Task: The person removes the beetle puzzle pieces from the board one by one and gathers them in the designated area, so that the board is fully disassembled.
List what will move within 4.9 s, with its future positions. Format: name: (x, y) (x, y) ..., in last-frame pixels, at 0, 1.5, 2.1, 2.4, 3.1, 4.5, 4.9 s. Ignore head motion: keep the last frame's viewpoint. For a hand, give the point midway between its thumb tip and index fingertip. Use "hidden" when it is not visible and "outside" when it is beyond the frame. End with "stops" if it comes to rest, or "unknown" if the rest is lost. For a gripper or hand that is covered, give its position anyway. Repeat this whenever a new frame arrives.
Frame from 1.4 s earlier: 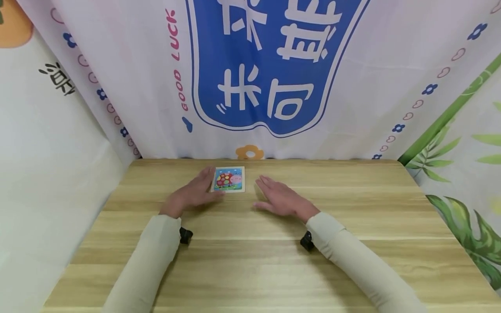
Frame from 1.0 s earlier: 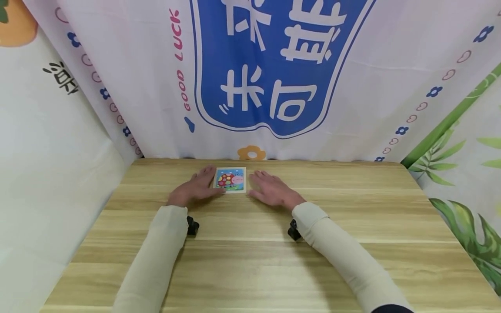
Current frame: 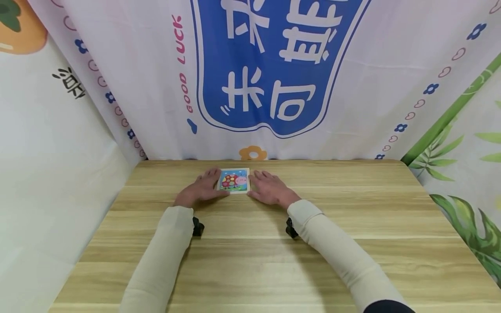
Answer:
square wooden beetle puzzle board: (233, 181) (257, 208) (259, 211) stops
left hand: (218, 180) (241, 209) (243, 212) (243, 211) (258, 219) stops
right hand: (242, 184) (268, 212) (270, 215) (269, 214) (263, 203) (268, 199) (269, 197)

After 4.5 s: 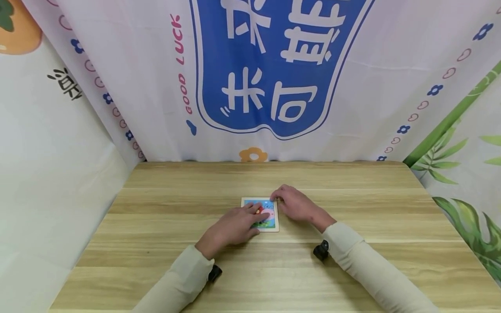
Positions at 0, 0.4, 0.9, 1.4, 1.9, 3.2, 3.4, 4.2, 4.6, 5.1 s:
blue corner puzzle piece with antennae: (269, 204) (269, 204) (270, 205) (269, 204) (268, 204) (309, 198) (323, 198) (354, 193) stops
right hand: (269, 201) (270, 200) (266, 198) (264, 200) (263, 198) (303, 191) (317, 190) (346, 187) stops

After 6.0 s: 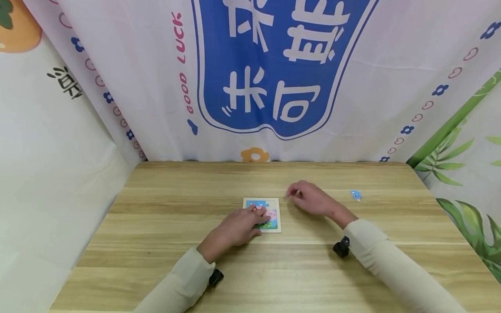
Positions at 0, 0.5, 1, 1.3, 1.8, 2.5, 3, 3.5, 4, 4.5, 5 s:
blue edge puzzle piece with red patch: (261, 204) (261, 204) (261, 204) (261, 204) (260, 204) (260, 204) (271, 197) (298, 196) (322, 192) (329, 194) (330, 193)
right hand: (283, 197) (264, 205) (262, 206) (262, 204) (258, 201) (258, 200) (270, 194) (296, 191) (319, 188) (327, 190) (327, 190)

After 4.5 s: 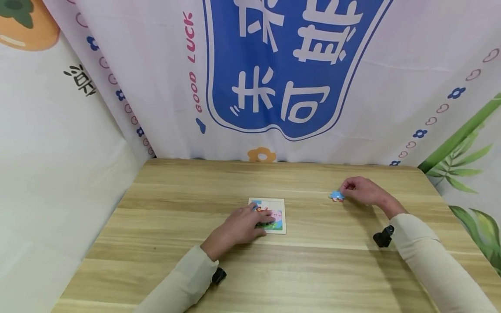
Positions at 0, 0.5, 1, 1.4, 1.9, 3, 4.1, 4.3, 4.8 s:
right hand: (334, 192) (334, 193) (333, 192) (333, 192) (333, 191) (264, 205) (255, 207) stops

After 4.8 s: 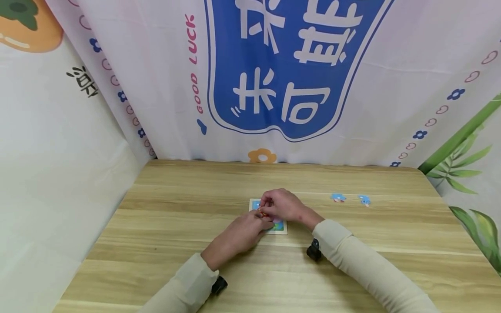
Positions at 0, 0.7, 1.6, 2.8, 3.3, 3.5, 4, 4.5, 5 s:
blue corner puzzle piece with yellow-spotted tab: (257, 205) (277, 203) (309, 199) stops
right hand: (254, 209) (274, 204) (307, 200) (308, 200) (289, 206) (277, 215) (272, 218) (272, 218) (273, 212)

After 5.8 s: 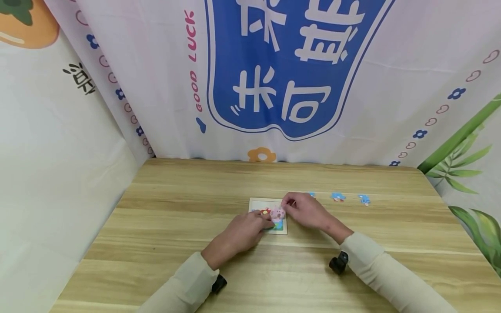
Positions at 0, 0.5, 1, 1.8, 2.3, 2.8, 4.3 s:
pink beetle-face puzzle piece: (278, 213) (302, 208) (334, 213) (368, 215) stops
right hand: (276, 207) (299, 203) (331, 207) (362, 209) (363, 210) (364, 210) (282, 211)

